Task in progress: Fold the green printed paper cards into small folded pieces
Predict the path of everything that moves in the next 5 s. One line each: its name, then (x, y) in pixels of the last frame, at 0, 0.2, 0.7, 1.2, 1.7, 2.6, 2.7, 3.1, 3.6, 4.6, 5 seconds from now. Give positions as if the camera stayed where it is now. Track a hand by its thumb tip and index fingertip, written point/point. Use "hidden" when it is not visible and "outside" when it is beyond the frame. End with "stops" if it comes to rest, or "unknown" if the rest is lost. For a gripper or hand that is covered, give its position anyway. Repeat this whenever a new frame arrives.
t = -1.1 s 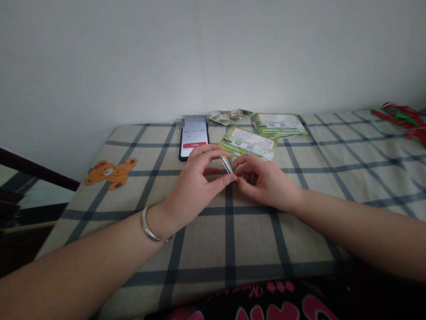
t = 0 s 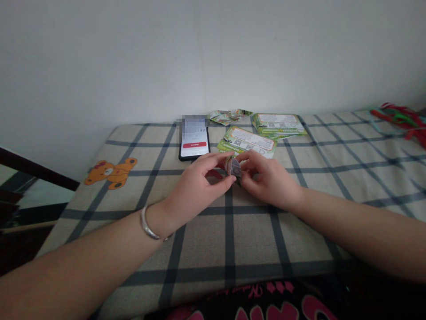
small folded green printed paper: (234, 168) (234, 168) (235, 169) (235, 172) (233, 172) (234, 177) (234, 177) (233, 181) (235, 185) (234, 189) (235, 185)
left hand: (234, 177)/(235, 155) (233, 177)/(232, 154) (234, 178)/(233, 158) (233, 179)/(230, 164) (232, 181)/(232, 164) (228, 180)/(233, 166) (227, 180)/(233, 166) (225, 182)/(234, 169) (228, 186)/(239, 175) (225, 190)/(237, 185) (225, 188)/(236, 172)
right hand: (241, 177)/(235, 165) (242, 177)/(235, 165) (241, 174)/(236, 162) (242, 174)/(237, 162) (238, 177)/(236, 168) (240, 175)/(239, 170) (240, 176)/(238, 171) (242, 179)/(237, 176) (247, 181)/(238, 177) (246, 187)/(237, 187) (245, 178)/(237, 172)

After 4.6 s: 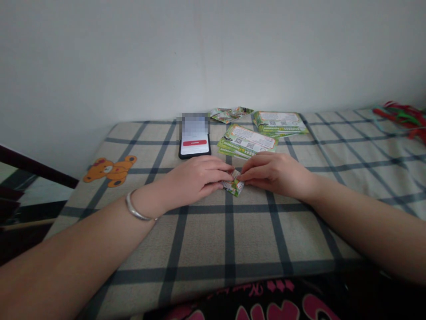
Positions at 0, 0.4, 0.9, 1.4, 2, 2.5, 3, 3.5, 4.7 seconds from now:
small folded green printed paper: (234, 185) (235, 180) (236, 177) (235, 178) (236, 180) (233, 177) (233, 176) (232, 177) (236, 175)
left hand: (225, 185)/(238, 180) (225, 183)/(236, 167) (226, 183)/(232, 167) (226, 182)/(235, 170) (227, 184)/(240, 175) (221, 174)/(233, 164) (222, 177)/(237, 172) (223, 181)/(236, 176) (229, 183)/(237, 173)
right hand: (247, 183)/(238, 182) (245, 174)/(237, 168) (240, 175)/(239, 170) (242, 175)/(237, 169) (242, 175)/(240, 174) (243, 173)/(241, 171) (244, 174)/(240, 175) (245, 176)/(241, 178) (245, 176)/(239, 171)

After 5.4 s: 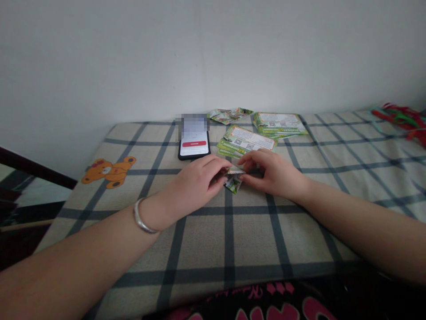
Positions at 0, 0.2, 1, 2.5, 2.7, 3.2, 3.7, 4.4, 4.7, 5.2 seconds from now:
left hand: (224, 178)/(232, 169) (225, 178)/(233, 170) (225, 172)/(219, 171) (226, 178)/(227, 174) (224, 179)/(226, 175) (222, 180)/(226, 180) (221, 183)/(226, 183) (226, 186)/(230, 182) (228, 187)/(232, 183) (223, 184)/(233, 183)
right hand: (242, 178)/(238, 167) (242, 177)/(242, 166) (239, 181)/(242, 169) (243, 179)/(238, 173) (243, 180)/(240, 177) (247, 186)/(238, 188) (247, 187)/(238, 187) (247, 185)/(236, 183) (244, 182)/(231, 171) (242, 184)/(232, 180)

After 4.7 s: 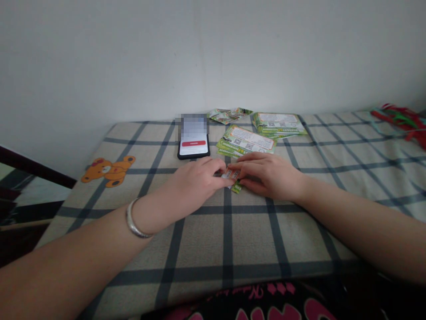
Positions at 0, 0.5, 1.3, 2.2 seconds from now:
left hand: (226, 186)/(230, 182) (222, 183)/(231, 182) (215, 183)/(225, 184) (224, 185)/(232, 173)
right hand: (242, 181)/(230, 170) (240, 183)/(231, 179) (242, 184)/(234, 181) (247, 182)/(243, 181)

